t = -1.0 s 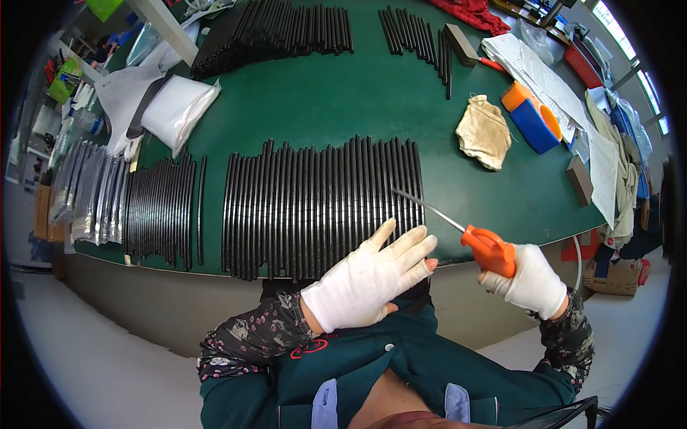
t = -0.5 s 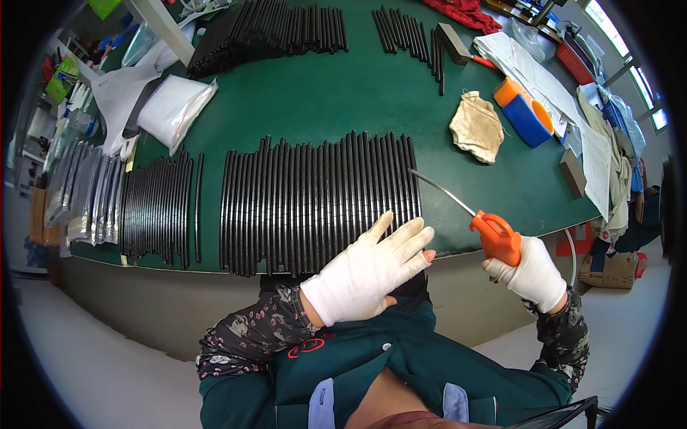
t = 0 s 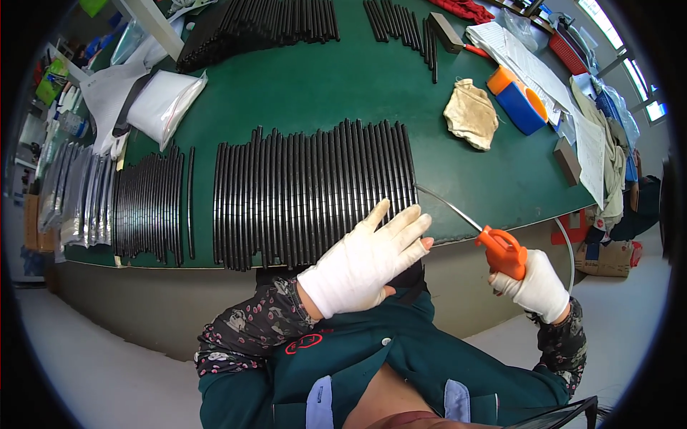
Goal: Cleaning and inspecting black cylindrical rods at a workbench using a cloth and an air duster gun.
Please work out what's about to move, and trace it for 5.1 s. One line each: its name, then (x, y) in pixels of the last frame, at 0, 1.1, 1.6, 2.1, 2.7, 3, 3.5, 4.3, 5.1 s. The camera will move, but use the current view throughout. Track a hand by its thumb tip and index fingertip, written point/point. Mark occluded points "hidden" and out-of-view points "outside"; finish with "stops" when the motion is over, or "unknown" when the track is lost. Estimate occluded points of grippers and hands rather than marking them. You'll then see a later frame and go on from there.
orange air duster gun: (502, 251) (500, 290) (487, 290) (475, 290) (456, 290) (455, 288) (466, 277) (396, 244) (550, 249)
right hand: (488, 284)/(492, 267) (485, 321)/(488, 300) (472, 320)/(477, 300) (459, 323)/(466, 303) (443, 325)/(453, 305) (443, 318)/(453, 298) (452, 316)/(452, 295) (389, 287)/(401, 258) (530, 264)/(534, 231)

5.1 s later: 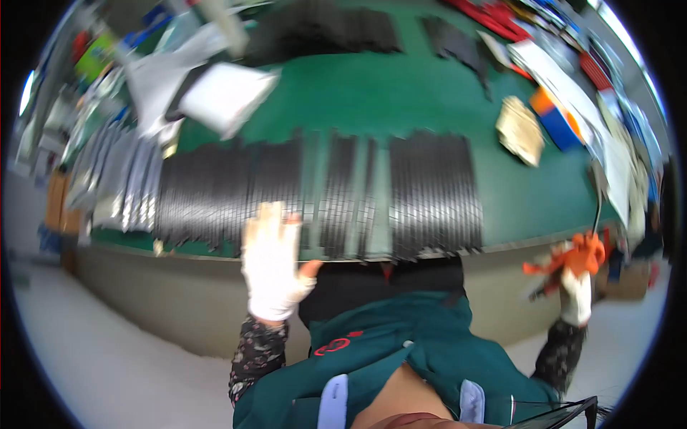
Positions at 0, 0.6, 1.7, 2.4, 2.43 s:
orange air duster gun: (580, 256) (524, 239) (524, 208) (519, 207) (518, 206)
left hand: (325, 261)/(291, 215) (297, 257)/(262, 198) (296, 240)/(269, 188) (304, 243)/(282, 191) (305, 244)/(282, 192)
right hand: (564, 270)/(565, 241) (520, 229)/(514, 229) (523, 194)/(519, 194) (518, 195)/(514, 194) (517, 194)/(513, 193)

